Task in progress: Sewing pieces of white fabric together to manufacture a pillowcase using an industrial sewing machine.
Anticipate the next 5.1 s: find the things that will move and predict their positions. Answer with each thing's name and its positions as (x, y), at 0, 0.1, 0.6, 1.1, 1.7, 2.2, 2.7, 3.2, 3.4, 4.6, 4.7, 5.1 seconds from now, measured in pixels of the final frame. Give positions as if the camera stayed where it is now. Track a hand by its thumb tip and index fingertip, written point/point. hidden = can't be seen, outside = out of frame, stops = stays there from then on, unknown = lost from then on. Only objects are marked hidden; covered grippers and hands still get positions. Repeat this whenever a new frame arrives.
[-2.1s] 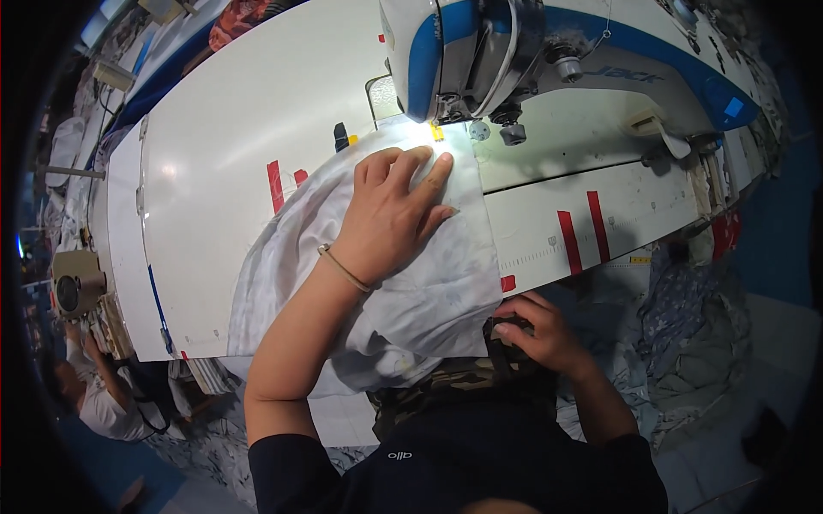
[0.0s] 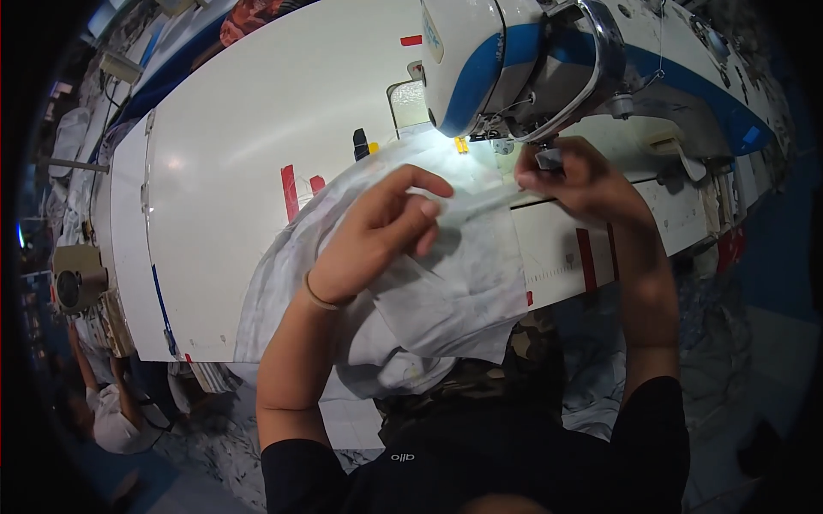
white and pale blue pillowcase fabric: (405, 276) (405, 276) (415, 266) (444, 262) (449, 265) (420, 276) (417, 274) (414, 275) (415, 277) (379, 349) (386, 360) (395, 368)
narrow pale fabric strip: (482, 200) (462, 177) (494, 156) (528, 134) (536, 135) (511, 157) (496, 151) (492, 150) (494, 148) hidden hidden hidden
left hand: (447, 220)/(454, 204) (410, 188)/(410, 176) (452, 210)/(454, 168) (457, 215)/(462, 166) (459, 220)/(466, 172) (470, 239)/(469, 175) (465, 231)/(467, 167) (463, 226)/(465, 163) (466, 229)/(470, 166) (273, 264)/(258, 231) (264, 271)/(257, 257) (247, 278)/(244, 269)
right hand: (521, 192)/(528, 191) (523, 161)/(529, 160) (522, 141)/(532, 133) (560, 103)/(572, 91) (565, 119)/(571, 108) (572, 115)/(577, 98) (575, 116)/(576, 101) (516, 141)/(522, 126) (514, 135)/(521, 117) (460, 387)/(449, 362) (467, 402)/(454, 377) (490, 414)/(479, 399)

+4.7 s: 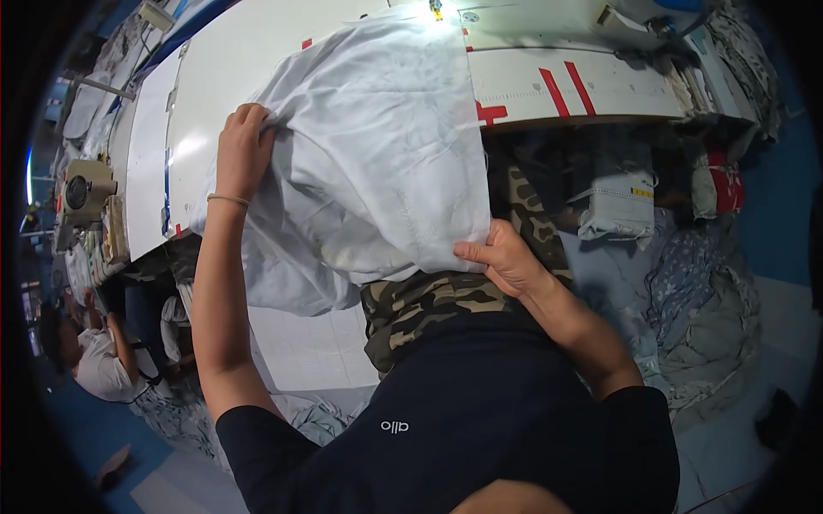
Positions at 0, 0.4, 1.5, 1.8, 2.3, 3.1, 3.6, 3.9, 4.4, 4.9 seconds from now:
white and pale blue pillowcase fabric: (366, 167) (371, 165) (378, 149) (382, 136) (382, 91) (371, 73) (365, 73) (351, 101) (340, 165) (344, 148)
left hand: (269, 127)/(265, 113) (253, 130)/(251, 125) (482, 253)/(493, 242) (289, 162)/(279, 156) (292, 92)/(286, 94) (292, 35)/(284, 36) (291, 19)/(281, 20) (272, 140)/(238, 126) (187, 52)/(178, 49) (238, 94)/(234, 104)
right hand: (454, 249)/(441, 227) (480, 255)/(467, 243) (505, 217)/(492, 212) (507, 235)/(496, 233) (510, 192)/(501, 188) (485, 98)/(471, 91) (462, 56)/(445, 51) (497, 204)/(495, 169) (541, 389)/(500, 333) (499, 151)/(491, 138)

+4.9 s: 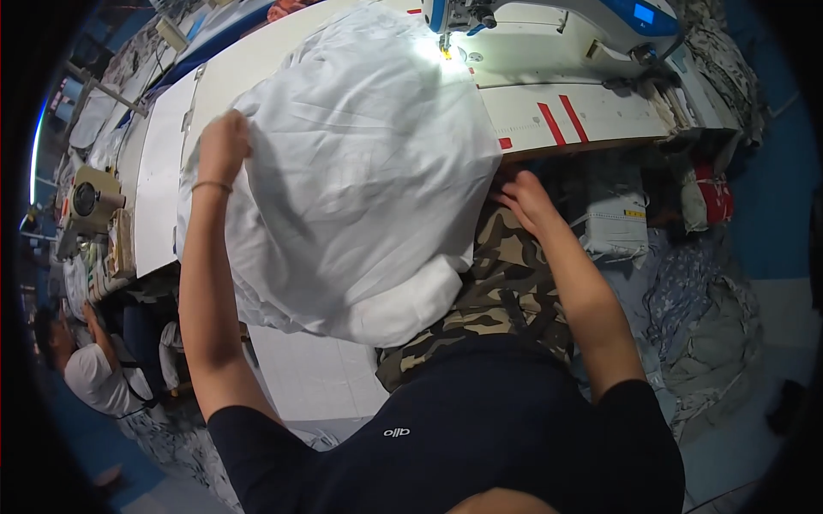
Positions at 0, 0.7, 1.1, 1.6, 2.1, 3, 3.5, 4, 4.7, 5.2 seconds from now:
white and pale blue pillowcase fabric: (354, 180) (370, 199) (375, 200) (375, 205) (373, 196) (368, 133) (374, 105) (370, 107) (346, 125) (350, 168)
left hand: (250, 123)/(245, 133) (234, 167)/(234, 161) (352, 209)/(358, 188) (461, 330)/(471, 316) (491, 326)/(505, 311) (309, 158)/(308, 153) (314, 92)/(312, 85) (310, 61)/(307, 59) (308, 54)/(304, 51) (302, 156)/(286, 131)
right hand: (498, 179)/(489, 168) (511, 304)/(473, 273) (493, 312)/(475, 300) (494, 290)/(481, 292) (506, 314)/(495, 316) (507, 271)/(504, 270) (498, 199)/(494, 197) (485, 133)/(475, 133) (484, 105)/(465, 100) (502, 207)/(496, 196)

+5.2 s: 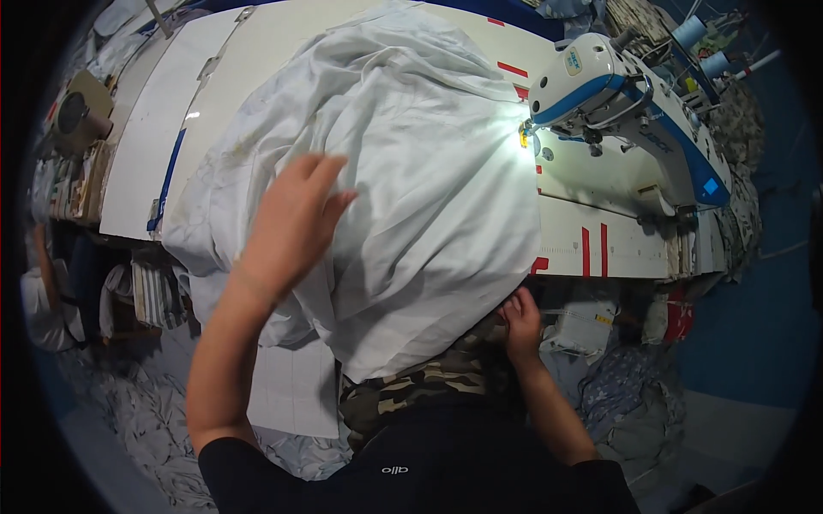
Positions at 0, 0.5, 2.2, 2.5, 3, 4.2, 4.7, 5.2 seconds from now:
white and pale blue pillowcase fabric: (373, 199) (380, 234) (389, 232) (394, 256) (371, 251) (448, 263) (409, 175) (435, 162)
left hand: (349, 197)/(342, 158) (287, 117)/(256, 120) (352, 143)/(361, 110) (370, 216)/(391, 199) (393, 343)/(386, 345) (511, 480)/(513, 474) (357, 204)/(352, 203) (381, 132)/(381, 125)
right hand: (506, 300)/(504, 286) (476, 358)/(460, 329) (451, 375)/(428, 346) (446, 381)/(419, 365) (450, 353)/(444, 345) (526, 385)/(530, 390) (498, 371)/(507, 371) (527, 319)/(524, 316)

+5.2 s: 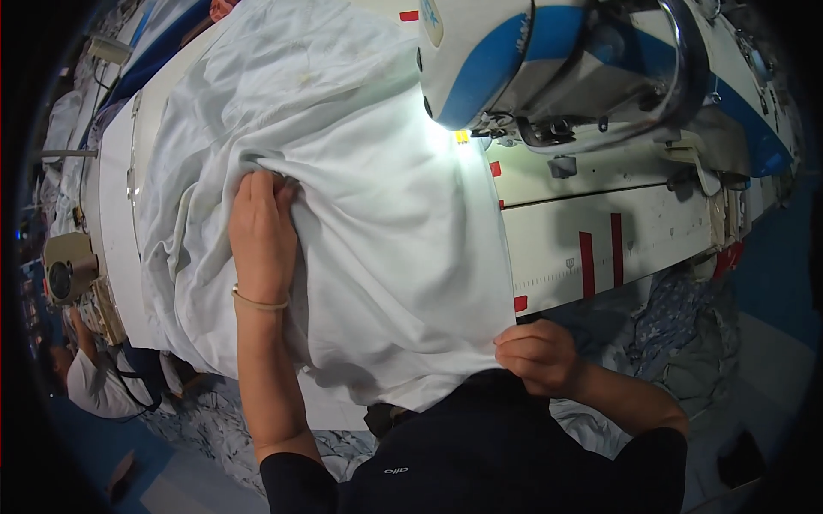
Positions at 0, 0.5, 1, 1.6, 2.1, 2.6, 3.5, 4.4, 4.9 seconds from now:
white and pale blue pillowcase fabric: (347, 212) (341, 214) (313, 200) (298, 275) (303, 232) (310, 290) (278, 291) (329, 248) (329, 368)
left hand: (284, 191)/(277, 189) (273, 135)/(265, 131) (254, 92)/(245, 90) (211, 304)/(203, 298) (168, 195)/(149, 188) (172, 235)/(157, 215) (239, 339)/(232, 329) (186, 198)/(177, 197) (189, 394)/(190, 391)
right hand: (511, 358)/(505, 361) (520, 299)/(503, 298) (500, 219)/(490, 222) (395, 381)/(384, 345) (469, 431)/(460, 418) (423, 330)/(418, 320) (379, 322)/(377, 298) (495, 350)/(500, 321) (477, 386)/(471, 378)

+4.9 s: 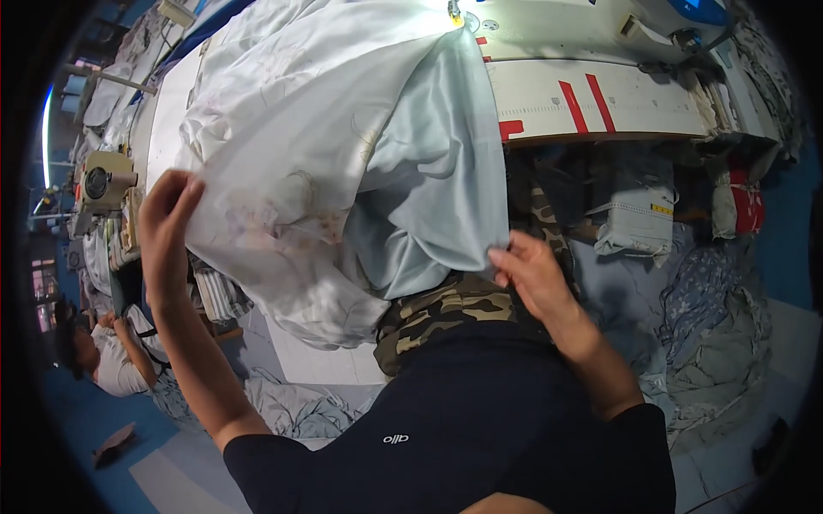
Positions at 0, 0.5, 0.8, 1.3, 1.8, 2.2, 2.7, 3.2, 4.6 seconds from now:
white and pale blue pillowcase fabric: (341, 167) (361, 177) (372, 178) (364, 127) (370, 92) (362, 82) (357, 75) (343, 92) (282, 318)
left hand: (202, 182)/(202, 190) (506, 303)/(519, 292) (513, 303)/(527, 292) (302, 162)/(300, 158) (308, 90)/(305, 83) (310, 58)/(311, 50) (310, 35)/(310, 29) (314, 23)/(312, 18) (224, 374)/(215, 361)
right hand: (491, 253)/(485, 246) (514, 305)/(514, 297) (543, 249)/(540, 234) (518, 268)/(513, 269) (509, 228)/(507, 224) (516, 173)/(507, 170) (516, 108)/(500, 101) (493, 71)/(489, 67) unknown

